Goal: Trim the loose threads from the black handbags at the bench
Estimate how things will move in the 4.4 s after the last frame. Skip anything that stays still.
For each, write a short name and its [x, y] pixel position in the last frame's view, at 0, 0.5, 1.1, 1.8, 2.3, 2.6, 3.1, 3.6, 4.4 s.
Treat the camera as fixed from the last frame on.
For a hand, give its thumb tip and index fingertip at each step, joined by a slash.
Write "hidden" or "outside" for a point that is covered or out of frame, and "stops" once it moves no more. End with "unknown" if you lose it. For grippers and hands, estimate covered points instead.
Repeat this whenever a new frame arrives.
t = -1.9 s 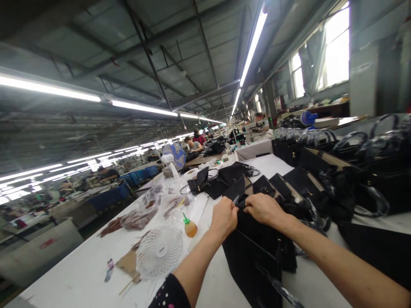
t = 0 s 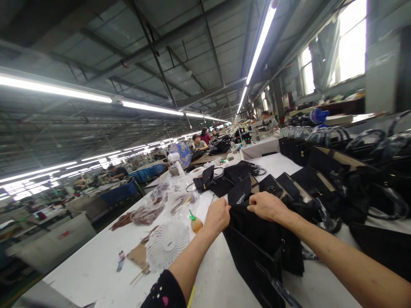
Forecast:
black handbag with plastic-wrapped handles: [258, 250] [259, 249] [252, 240] [237, 232] [237, 227] [239, 228] [261, 253] stops
left hand: [228, 206]/[228, 208] [228, 206]/[228, 207] [226, 210]/[224, 207] [221, 221]/[229, 217] [220, 226]/[228, 216] [222, 225]/[230, 215] [231, 222]/[234, 218] [230, 219]/[234, 216] [231, 217]/[233, 220]
right hand: [250, 207]/[255, 211] [250, 206]/[254, 211] [236, 210]/[240, 212] [244, 218]/[247, 218] [244, 217]/[247, 217] [246, 215]/[249, 216] [251, 214]/[256, 216] [248, 211]/[249, 210] [239, 211]/[238, 210]

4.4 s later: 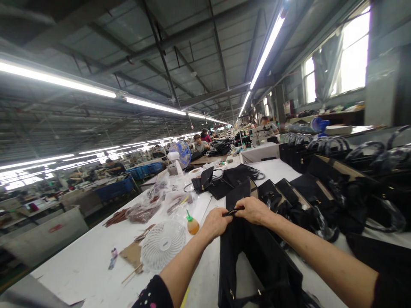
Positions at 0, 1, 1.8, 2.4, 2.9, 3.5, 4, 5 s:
black handbag with plastic-wrapped handles: [256, 258] [251, 241] [261, 258] [261, 259] [262, 260] [263, 261] [265, 263] [266, 264]
left hand: [230, 220]/[230, 224] [234, 212]/[233, 214] [233, 219]/[236, 218] [233, 214]/[232, 211] [232, 212]/[233, 211] [234, 213]/[236, 212] [234, 211]/[232, 211] [237, 211]/[237, 212]
right hand: [237, 214]/[237, 213] [243, 214]/[237, 212] [241, 212]/[238, 211] [249, 216]/[243, 213] [247, 215]/[243, 213] stops

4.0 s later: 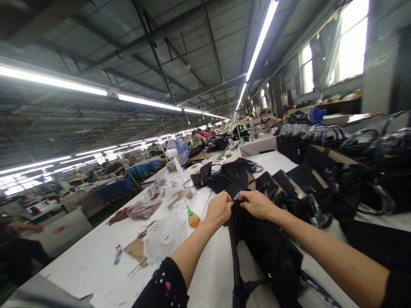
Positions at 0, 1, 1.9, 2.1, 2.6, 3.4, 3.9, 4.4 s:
left hand: [231, 203]/[230, 203] [235, 203]/[235, 204] [233, 204]/[233, 201] [234, 204]/[234, 202] [236, 210]/[234, 205] [235, 205]/[237, 202] [234, 203]/[234, 203] [233, 207]/[234, 209]

